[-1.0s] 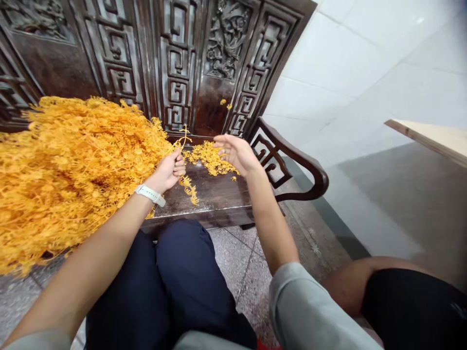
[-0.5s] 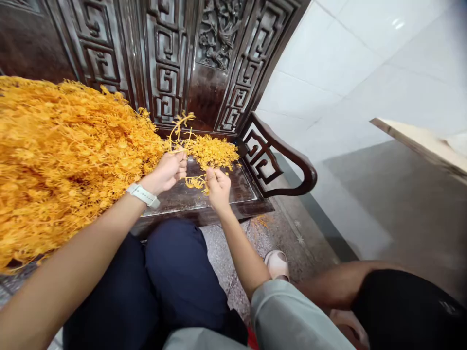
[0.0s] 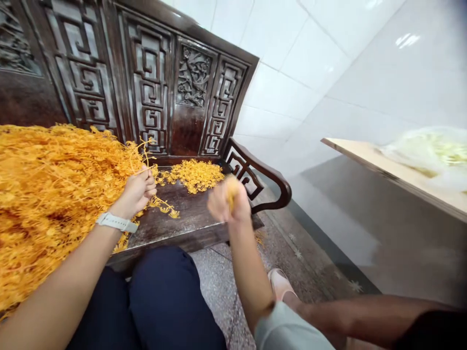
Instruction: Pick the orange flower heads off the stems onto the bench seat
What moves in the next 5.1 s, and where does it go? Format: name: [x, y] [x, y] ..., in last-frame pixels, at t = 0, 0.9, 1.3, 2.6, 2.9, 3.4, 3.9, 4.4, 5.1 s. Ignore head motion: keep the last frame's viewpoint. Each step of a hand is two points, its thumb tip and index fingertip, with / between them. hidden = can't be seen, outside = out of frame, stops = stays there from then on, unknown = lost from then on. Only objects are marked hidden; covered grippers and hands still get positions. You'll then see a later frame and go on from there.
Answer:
orange branched stem, mostly bare: [148, 175] [166, 179] [173, 170] [153, 180] [158, 189] [164, 197] [169, 190] [123, 182] [147, 181]
left hand: [151, 171]/[147, 175] [178, 177]/[175, 189] [172, 171]/[168, 188] [145, 160]/[147, 178] [151, 163]/[152, 181] [159, 170]/[156, 188] [165, 175]/[165, 192] [103, 152]/[105, 170] [151, 164]/[149, 180]
right hand: [228, 202]/[217, 211] [178, 201]/[180, 216] [183, 206]/[190, 219] [172, 218]/[175, 236] [182, 241]/[190, 263] [173, 266]/[179, 276] [183, 273]/[180, 286] [207, 324]/[208, 313] [178, 220]/[162, 237]

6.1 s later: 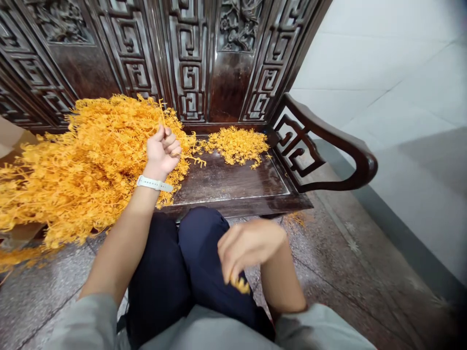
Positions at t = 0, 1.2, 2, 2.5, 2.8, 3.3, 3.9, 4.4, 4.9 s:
orange branched stem, mostly bare: [166, 136] [417, 286] hidden hidden hidden hidden hidden hidden hidden
orange sprig with flower heads: hidden hidden hidden hidden hidden [201, 165] [210, 150] [225, 145] [273, 123]
left hand: [162, 126]/[165, 136] [212, 170]/[210, 165] [187, 179]/[184, 176] [171, 152]/[168, 150] [169, 153]/[159, 155] [211, 185]/[209, 165] [186, 180]/[182, 165] [183, 185]/[178, 167] [160, 189]/[167, 176]
right hand: [234, 261]/[232, 261] [460, 287]/[445, 278] [298, 223]/[306, 225] [217, 169]/[214, 170] [198, 183]/[195, 184] [194, 173]/[197, 174] [217, 133]/[220, 146] [238, 130]/[241, 143] [294, 109]/[284, 126]

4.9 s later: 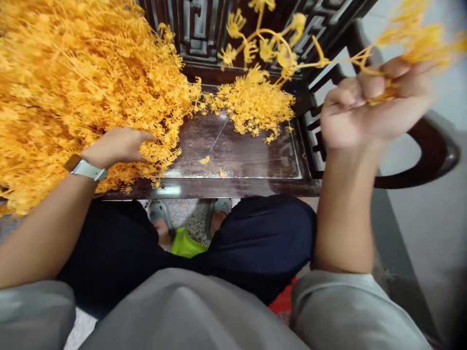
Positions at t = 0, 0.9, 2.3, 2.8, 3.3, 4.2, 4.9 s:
orange sprig with flower heads: [343, 60] [346, 58] [352, 78] [321, 75] [292, 87] [297, 79] [332, 82]
left hand: [146, 156]/[155, 139] [217, 157]/[204, 115] [173, 201]/[172, 208] unknown
right hand: [414, 25]/[364, 69] [434, 35]/[390, 80] [395, 85]/[386, 95] [362, 81]/[364, 101] [336, 64]/[317, 79] [354, 51]/[330, 83] [370, 76]/[365, 88]

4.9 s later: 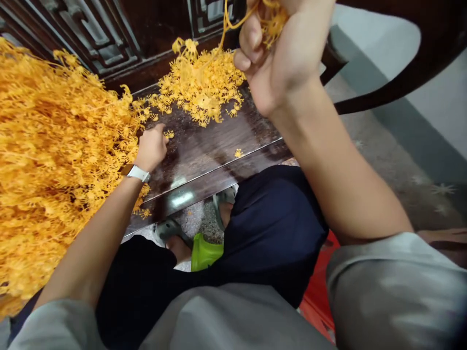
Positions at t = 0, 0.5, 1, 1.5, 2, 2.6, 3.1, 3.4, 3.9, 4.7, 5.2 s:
orange sprig with flower heads: [226, 24] [253, 1] outside outside outside outside outside outside [135, 156] [93, 194] [112, 195]
left hand: [164, 143]/[167, 132] [195, 111]/[191, 93] [206, 128]/[206, 127] [196, 89]/[201, 78] [195, 106]/[197, 103] [229, 140]/[228, 143] [235, 149]/[232, 138] [209, 147]/[211, 145] [148, 150]/[149, 164] [95, 185]/[113, 193] [107, 182]/[124, 186]
right hand: outside/[258, 10] outside unknown

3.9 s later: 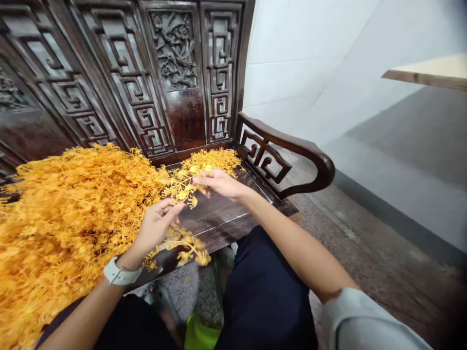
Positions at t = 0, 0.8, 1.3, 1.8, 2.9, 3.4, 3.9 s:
orange sprig with flower heads: [179, 209] [140, 232] [150, 235] [164, 237] hidden hidden [165, 226]
left hand: [186, 206]/[181, 215] [147, 225]/[150, 234] [153, 224]/[157, 230] [171, 229]/[170, 240] unknown
right hand: [190, 181]/[200, 191] [193, 197]/[201, 195] [198, 172]/[202, 170] [177, 201]/[186, 202] [200, 219]/[205, 215] [197, 174]/[199, 171] [188, 185]/[195, 190]

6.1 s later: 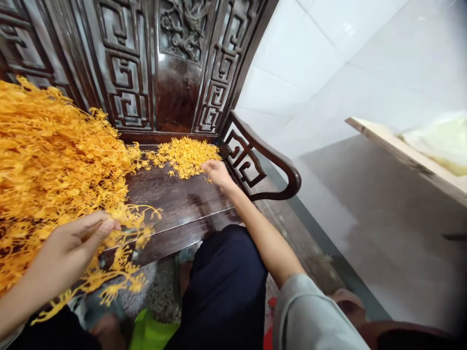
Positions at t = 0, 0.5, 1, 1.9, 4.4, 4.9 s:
orange sprig with flower heads: [123, 243] [131, 234] [135, 222] [134, 250] hidden [141, 221]
left hand: [116, 222]/[111, 234] [134, 218]/[133, 225] unknown
right hand: [197, 163]/[200, 168] [207, 150]/[204, 157] [169, 192]/[164, 188] [180, 158]/[187, 167] [190, 168]/[190, 172] [137, 212]/[134, 198]

